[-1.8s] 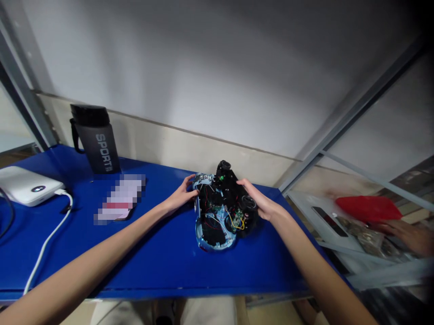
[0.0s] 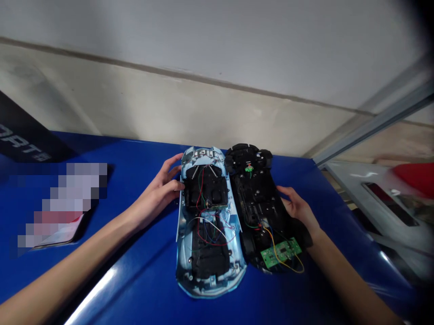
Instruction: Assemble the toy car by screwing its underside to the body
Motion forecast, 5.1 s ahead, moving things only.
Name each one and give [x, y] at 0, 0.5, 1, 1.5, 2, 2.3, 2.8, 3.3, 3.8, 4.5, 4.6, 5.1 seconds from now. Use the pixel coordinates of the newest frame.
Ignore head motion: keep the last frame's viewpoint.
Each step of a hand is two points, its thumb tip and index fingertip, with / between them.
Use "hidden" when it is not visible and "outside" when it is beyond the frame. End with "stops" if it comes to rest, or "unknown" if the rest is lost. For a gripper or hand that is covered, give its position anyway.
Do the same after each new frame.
black toy car chassis with wheels: [264, 208] [263, 208] [263, 208] [263, 207] [265, 208] [265, 206] [266, 209] [264, 208] [267, 204] [271, 209] [271, 208] [274, 211]
right hand: [274, 190]/[257, 192] [274, 191]/[258, 193] [274, 191]/[256, 192] [274, 190]/[257, 192] [275, 192]/[258, 192] [275, 191]/[259, 191] [275, 191]/[261, 193] [276, 191]/[259, 192] [280, 191]/[260, 192] [281, 188]/[274, 200] [280, 188]/[272, 200] [285, 180]/[250, 197]

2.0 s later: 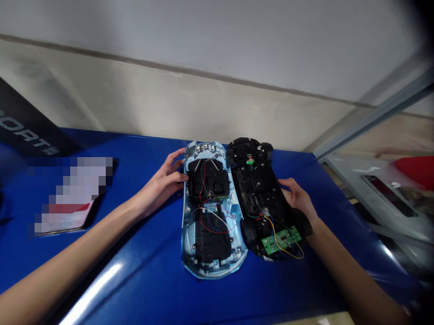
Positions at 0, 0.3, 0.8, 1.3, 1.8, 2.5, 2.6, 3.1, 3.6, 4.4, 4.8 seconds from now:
black toy car chassis with wheels: [265, 199] [265, 197] [266, 199] [264, 198] [267, 195] [271, 199] [271, 198] [274, 199] [231, 206] [214, 211] [216, 210]
right hand: [274, 183]/[258, 183] [274, 182]/[259, 182] [275, 182]/[261, 185] [275, 181]/[260, 183] [279, 181]/[260, 183] [280, 179]/[274, 190] [280, 179]/[272, 190] [284, 169]/[250, 186] [225, 176]/[226, 155] [186, 190]/[217, 167] [217, 167]/[229, 153]

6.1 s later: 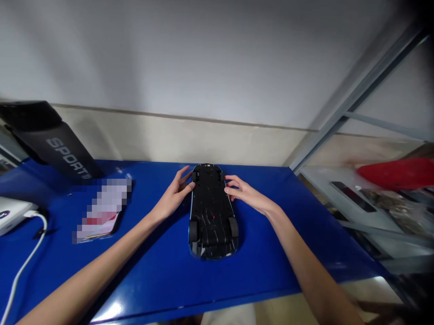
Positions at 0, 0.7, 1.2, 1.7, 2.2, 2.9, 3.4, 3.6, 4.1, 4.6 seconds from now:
small black screwdriver: hidden hidden hidden hidden hidden [231, 186] [234, 173] [235, 162] [206, 159] [201, 170]
tiny silver screw: hidden [183, 204] [184, 201] [189, 192] [195, 196] hidden hidden hidden hidden hidden
left hand: [195, 181]/[192, 165] [185, 193]/[189, 189] [186, 200]/[185, 200] [189, 192]/[189, 192] [195, 197]/[196, 196] [193, 188]/[196, 185] [196, 193]/[198, 185] [195, 193]/[195, 179] [194, 194]/[192, 169] [192, 191]/[191, 171]
right hand: [226, 189]/[223, 179] [229, 191]/[229, 193] [227, 201]/[231, 199] [227, 201]/[231, 198] [228, 200]/[231, 198] [233, 197]/[231, 190] [236, 178]/[235, 175] [241, 159]/[236, 161] [195, 159]/[200, 169] [191, 169]/[194, 177]

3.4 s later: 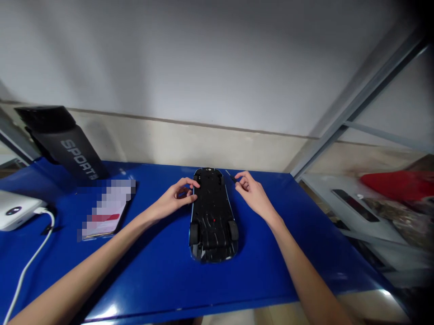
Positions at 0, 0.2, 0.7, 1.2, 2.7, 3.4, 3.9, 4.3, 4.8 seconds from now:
small black screwdriver: [235, 179] [236, 168] [209, 164] [203, 174] [197, 180] [196, 179] [233, 178] [238, 180] [252, 171]
tiny silver screw: hidden hidden hidden hidden hidden hidden hidden [185, 205] [223, 192]
left hand: [198, 196]/[199, 189] [196, 197]/[197, 183] [195, 198]/[194, 173] [194, 195]/[194, 175] [192, 196]/[191, 173] [192, 197]/[193, 174] [183, 207]/[186, 202] [187, 203]/[186, 206] [221, 193]/[222, 194]
right hand: [237, 183]/[236, 181] [242, 165]/[237, 167] [198, 164]/[202, 173] [194, 173]/[197, 181] [192, 181]/[186, 176] [192, 182]/[186, 179] [237, 166]/[235, 175] [245, 168]/[242, 177] [260, 163]/[256, 170]

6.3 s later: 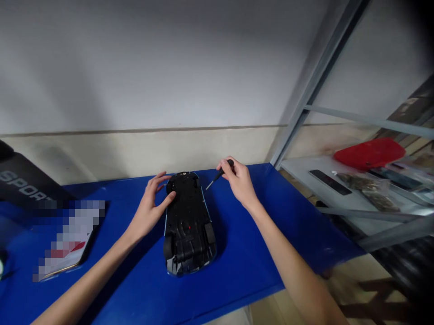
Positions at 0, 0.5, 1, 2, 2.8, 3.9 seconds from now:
small black screwdriver: [220, 174] [213, 184] [212, 187] stops
right hand: [221, 162]/[218, 171] [207, 174]/[208, 183] [205, 177]/[206, 181] [203, 183]/[199, 179] [207, 182]/[205, 180] [206, 181]/[199, 175]

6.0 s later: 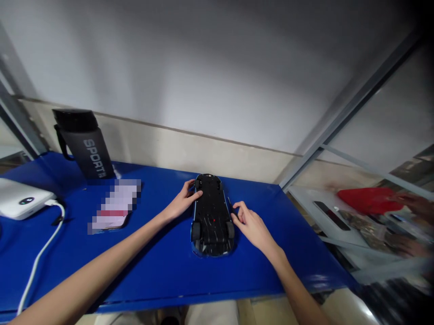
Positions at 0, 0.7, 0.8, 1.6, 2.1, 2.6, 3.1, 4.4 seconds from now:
small black screwdriver: [233, 209] [236, 213] [236, 213] [236, 213] [236, 213] [236, 213] [236, 213] [205, 185]
left hand: [201, 190]/[200, 180] [193, 190]/[195, 181] [193, 190]/[196, 181] [193, 192]/[197, 182] [193, 192]/[196, 182] [193, 190]/[195, 181] [194, 186]/[195, 179] [199, 190]/[193, 179]
right hand: [235, 215]/[234, 210] [232, 190]/[228, 191] [231, 190]/[228, 190] [231, 190]/[227, 191] [232, 190]/[227, 191] [234, 194]/[230, 193] [237, 216]/[243, 220] [207, 181]/[205, 185]

